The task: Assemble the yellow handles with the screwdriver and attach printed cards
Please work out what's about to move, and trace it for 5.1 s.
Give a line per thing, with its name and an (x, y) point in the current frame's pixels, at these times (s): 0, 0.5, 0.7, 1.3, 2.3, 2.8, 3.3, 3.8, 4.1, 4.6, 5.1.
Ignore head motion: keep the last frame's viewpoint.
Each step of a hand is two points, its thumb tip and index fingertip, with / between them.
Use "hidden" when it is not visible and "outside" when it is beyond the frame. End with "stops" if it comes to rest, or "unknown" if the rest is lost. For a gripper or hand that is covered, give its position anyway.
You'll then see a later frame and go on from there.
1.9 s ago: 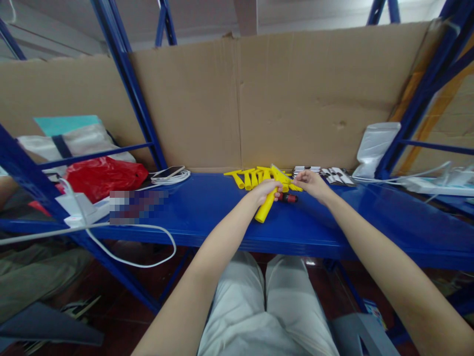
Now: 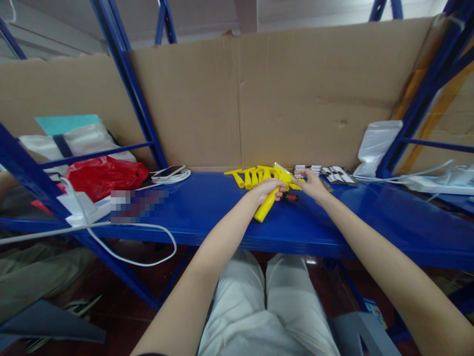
red and black screwdriver: (287, 197) (287, 197) (287, 197) (283, 196) (311, 172) (314, 168) (315, 168) (315, 167) (315, 167) (315, 168) (311, 169)
left hand: (287, 187)/(284, 183) (286, 186)/(283, 181) (285, 185)/(282, 180) (278, 179)/(273, 176) (275, 185)/(273, 182) stops
right hand: (291, 178)/(294, 175) (291, 176)/(293, 173) (291, 175)/(292, 173) (284, 201)/(287, 200) (332, 149)/(334, 160) (341, 148)/(342, 157) (343, 148)/(339, 157) (342, 148)/(341, 156) (342, 150)/(344, 155) (340, 151)/(338, 156) (333, 151)/(334, 155)

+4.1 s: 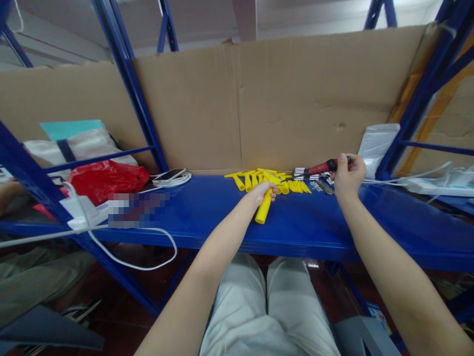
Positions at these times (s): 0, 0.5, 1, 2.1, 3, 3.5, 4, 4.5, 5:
right hand: (341, 153)/(343, 158) (339, 154)/(337, 159) (332, 154)/(334, 158) stops

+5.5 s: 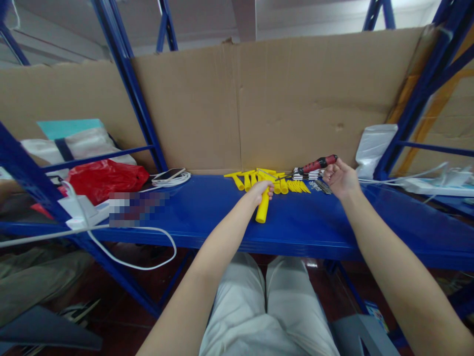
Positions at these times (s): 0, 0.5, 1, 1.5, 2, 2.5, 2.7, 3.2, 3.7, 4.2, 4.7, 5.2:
red and black screwdriver: (309, 167) (309, 168) (309, 167) (309, 167) (309, 170) (310, 169) (311, 170) (309, 166) (310, 167) (318, 171) (301, 181) (282, 197)
right hand: (334, 151)/(334, 164) (335, 150)/(334, 164) (332, 151)/(330, 161) (328, 153)/(335, 162) (325, 154)/(329, 161) (327, 153)/(335, 165) (327, 153)/(335, 166) (326, 153)/(327, 161) (324, 155)/(330, 163) (334, 152)/(339, 164) (310, 165)/(320, 172) (289, 200)/(295, 196)

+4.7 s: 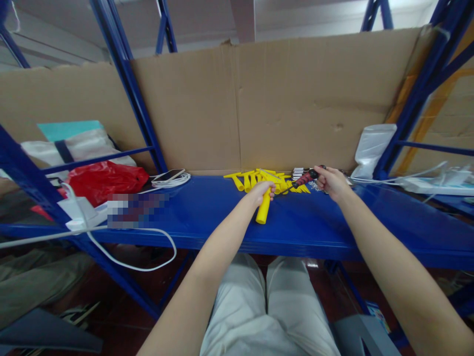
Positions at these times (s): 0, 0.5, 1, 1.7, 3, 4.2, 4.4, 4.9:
yellow scraper handle: (265, 202) (265, 202) (268, 201) (270, 198) (272, 200) stops
red and black screwdriver: (301, 181) (281, 197) (285, 194) stops
left hand: (275, 187)/(274, 184) (275, 187)/(274, 184) (279, 188)/(280, 180) (280, 189)/(284, 178) (282, 194)/(286, 182) (282, 195)/(287, 184) stops
right hand: (310, 165)/(320, 172) (289, 200)/(295, 196) (307, 185)/(305, 189) (319, 187)/(314, 185) (310, 195)/(311, 198) (312, 196)/(312, 198) (303, 187)/(304, 189) (292, 186)/(295, 189)

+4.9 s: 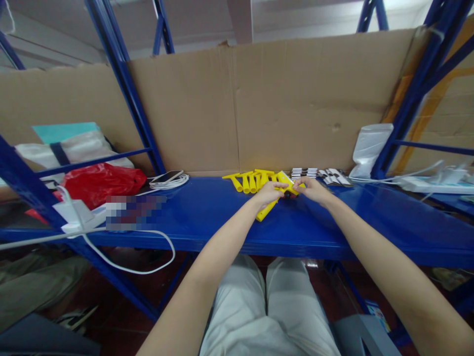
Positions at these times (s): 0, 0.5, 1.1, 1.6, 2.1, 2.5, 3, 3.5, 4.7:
yellow scraper handle: (273, 201) (273, 201) (274, 198) (276, 193) (276, 192) (270, 187) (272, 193) (273, 194) (278, 202)
left hand: (283, 196)/(290, 185) (283, 194)/(289, 184) (281, 190)/(287, 179) (274, 193)/(290, 180) (274, 194)/(292, 178) (271, 190)/(281, 166) (280, 191)/(279, 165) (282, 192)/(279, 166) (287, 202)/(291, 176)
right hand: (291, 186)/(294, 189) (292, 184)/(294, 185) (290, 180)/(291, 177) (289, 178)/(296, 184) (292, 176)/(296, 181) (318, 179)/(312, 178) (319, 190)/(313, 187) (312, 190)/(311, 193) (294, 178)/(298, 182)

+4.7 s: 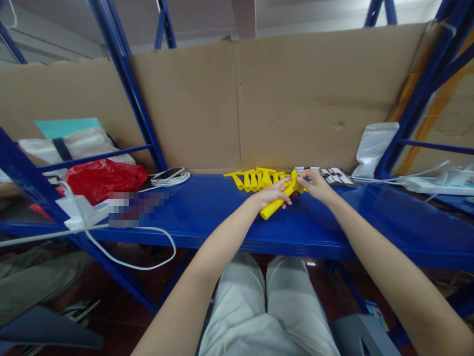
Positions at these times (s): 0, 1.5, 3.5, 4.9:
yellow scraper handle: (279, 201) (273, 190) (273, 195) (272, 194)
red and black screwdriver: (292, 195) (284, 193) (319, 166) (318, 165)
left hand: (289, 201)/(293, 175) (280, 185)/(269, 166) (281, 190)/(275, 172) (280, 190)/(275, 169)
right hand: (296, 177)/(300, 181) (292, 197)/(293, 196) (348, 159)/(349, 161) (346, 159)/(347, 159)

